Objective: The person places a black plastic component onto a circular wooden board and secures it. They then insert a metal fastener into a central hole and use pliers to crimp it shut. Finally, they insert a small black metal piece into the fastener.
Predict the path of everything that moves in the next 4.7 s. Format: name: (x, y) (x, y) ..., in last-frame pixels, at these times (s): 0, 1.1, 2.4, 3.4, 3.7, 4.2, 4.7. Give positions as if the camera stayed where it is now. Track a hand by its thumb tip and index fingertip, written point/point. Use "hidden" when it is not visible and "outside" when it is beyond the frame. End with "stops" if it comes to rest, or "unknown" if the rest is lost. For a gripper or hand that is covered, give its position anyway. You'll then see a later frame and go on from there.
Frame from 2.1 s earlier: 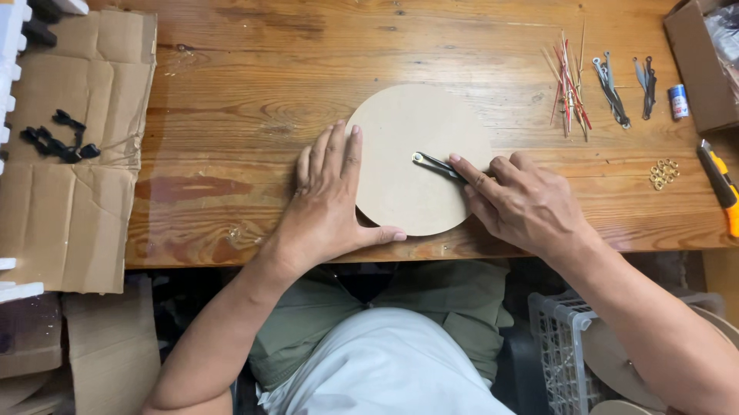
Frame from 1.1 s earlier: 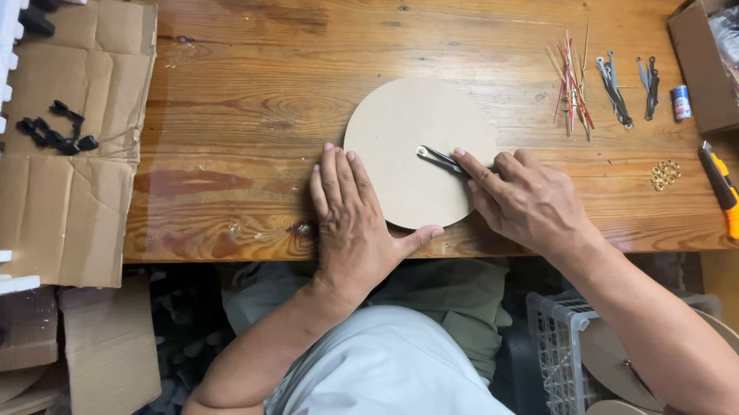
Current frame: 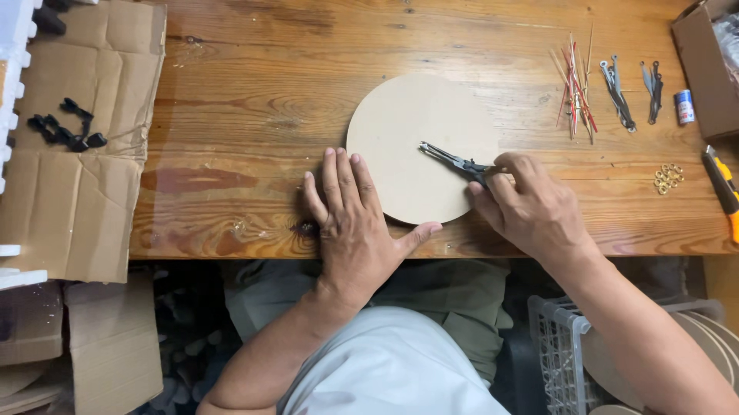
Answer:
round wooden clock board with black movement: (423, 149) (422, 150) (422, 149) (424, 139) (418, 131) (408, 150) (412, 150)
needle-nose pliers: (470, 169) (666, 174) (738, 183) (723, 178) stops
left hand: (443, 225)/(354, 155) (426, 148)/(419, 152) (427, 147)/(417, 151) (377, 122)/(353, 105) (354, 107)/(337, 100) (349, 133)/(333, 129) (369, 165)/(356, 161)
right hand: (473, 184)/(498, 184) (652, 189)/(670, 220) (729, 195)/outside (493, 148)/(497, 126) (495, 136)/(499, 114) (458, 146)/(486, 142) (435, 177)/(491, 130)

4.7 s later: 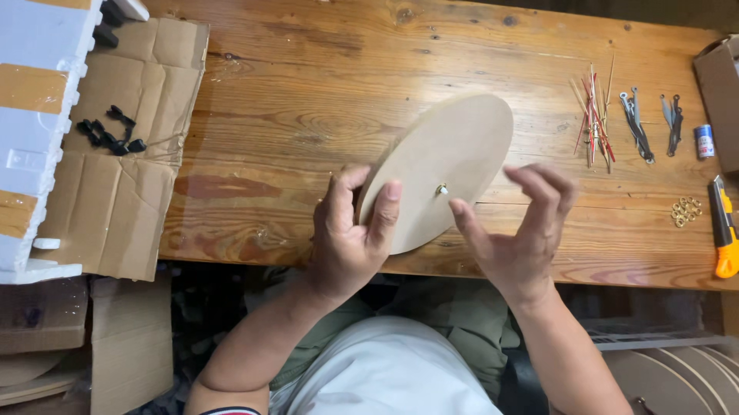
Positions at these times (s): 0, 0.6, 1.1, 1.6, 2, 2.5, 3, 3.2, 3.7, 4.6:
round wooden clock board with black movement: (436, 174) (458, 188) (464, 202) (468, 205) (481, 216) (472, 244) (465, 242) (462, 240) (457, 240) (421, 140)
left hand: (394, 186)/(382, 181) (415, 230)/(404, 216) (418, 250)/(409, 229) (418, 258)/(412, 236) (423, 281)/(420, 266) (440, 327)/(450, 324) (450, 312)/(451, 307) (440, 303)/(464, 291) (434, 295)/(456, 284) (343, 138)/(355, 124)
right hand: (455, 199)/(513, 159) (455, 209)/(461, 207) (457, 214)/(465, 213) (461, 221)/(467, 216) (472, 241)/(483, 226) (516, 251)/(538, 227) (567, 213)/(554, 216) (571, 209)/(556, 216) (568, 219)/(542, 216) (507, 165)/(500, 151)

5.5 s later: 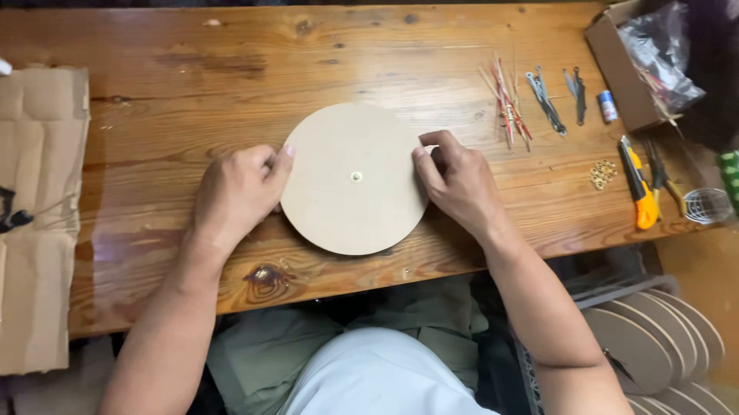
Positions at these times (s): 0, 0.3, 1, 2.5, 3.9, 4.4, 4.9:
short black clock hand: hidden hidden hidden (374, 105) (334, 109) (339, 122) (342, 113)
left hand: (286, 152)/(277, 177) (284, 158)/(267, 185) (288, 155)/(255, 185) (336, 99)/(344, 105) (310, 104)/(311, 118) (325, 112)/(325, 133) (320, 109)/(321, 122)
right hand: (419, 153)/(416, 142) (414, 153)/(419, 149) (570, 96)/(578, 99) (386, 110)/(388, 104) (383, 96)/(373, 67) (350, 107)/(334, 118) (393, 85)/(375, 70)

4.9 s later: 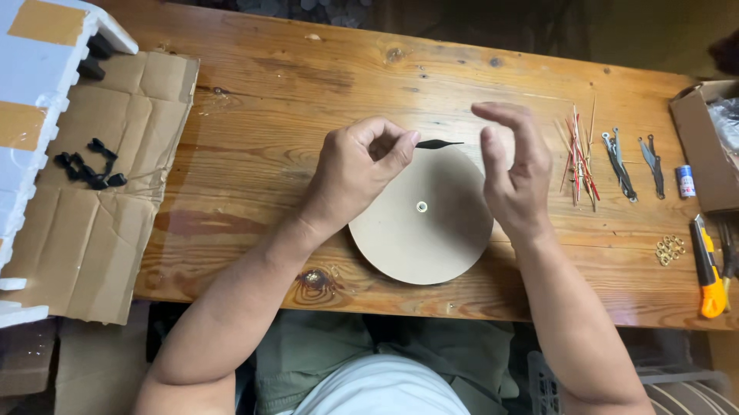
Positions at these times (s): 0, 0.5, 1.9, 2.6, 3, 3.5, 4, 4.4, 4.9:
short black clock hand: (434, 144) (442, 146) (455, 149) (447, 140) (452, 153) (453, 174) (439, 205) stops
left hand: (415, 137)/(411, 147) (418, 137)/(417, 150) (409, 136)/(419, 128) (415, 139)/(421, 140) (424, 151)/(421, 158) (424, 175)/(422, 176) (415, 203)/(412, 203) (412, 205)/(409, 204) (417, 207)/(413, 206)
right hand: (492, 128)/(476, 110) (467, 140)/(464, 154) (447, 154)/(449, 140) (471, 143)/(479, 134) (462, 156)/(460, 144) (456, 180)/(459, 170) (445, 211)/(445, 206) stops

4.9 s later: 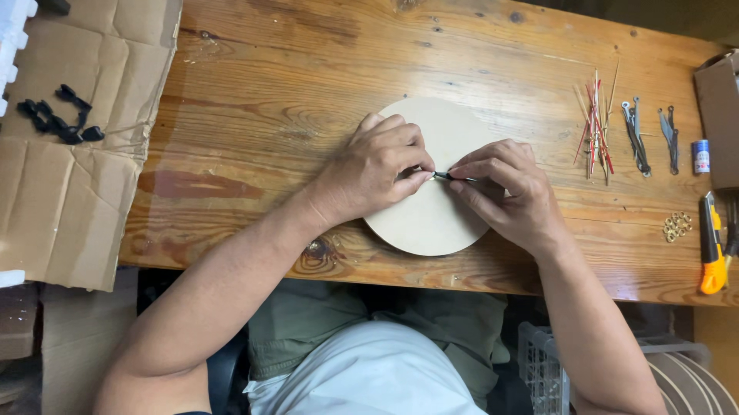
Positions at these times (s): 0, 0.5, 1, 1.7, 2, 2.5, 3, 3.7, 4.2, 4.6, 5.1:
left hand: (427, 175)/(423, 173) (427, 174)/(422, 173) (427, 175)/(423, 172) (416, 172)/(413, 184) (408, 171)/(409, 189) (408, 173)/(410, 190) (411, 177)/(411, 192) (413, 181)/(410, 192) stops
right hand: (452, 184)/(455, 176) (446, 172)/(451, 170) (443, 179)/(451, 174) (440, 171)/(446, 172) (441, 172)/(451, 173) (438, 167)/(452, 172) (436, 168)/(450, 169) (435, 168)/(444, 169) (437, 168)/(447, 168) (435, 169)/(448, 171) (445, 166)/(447, 165)

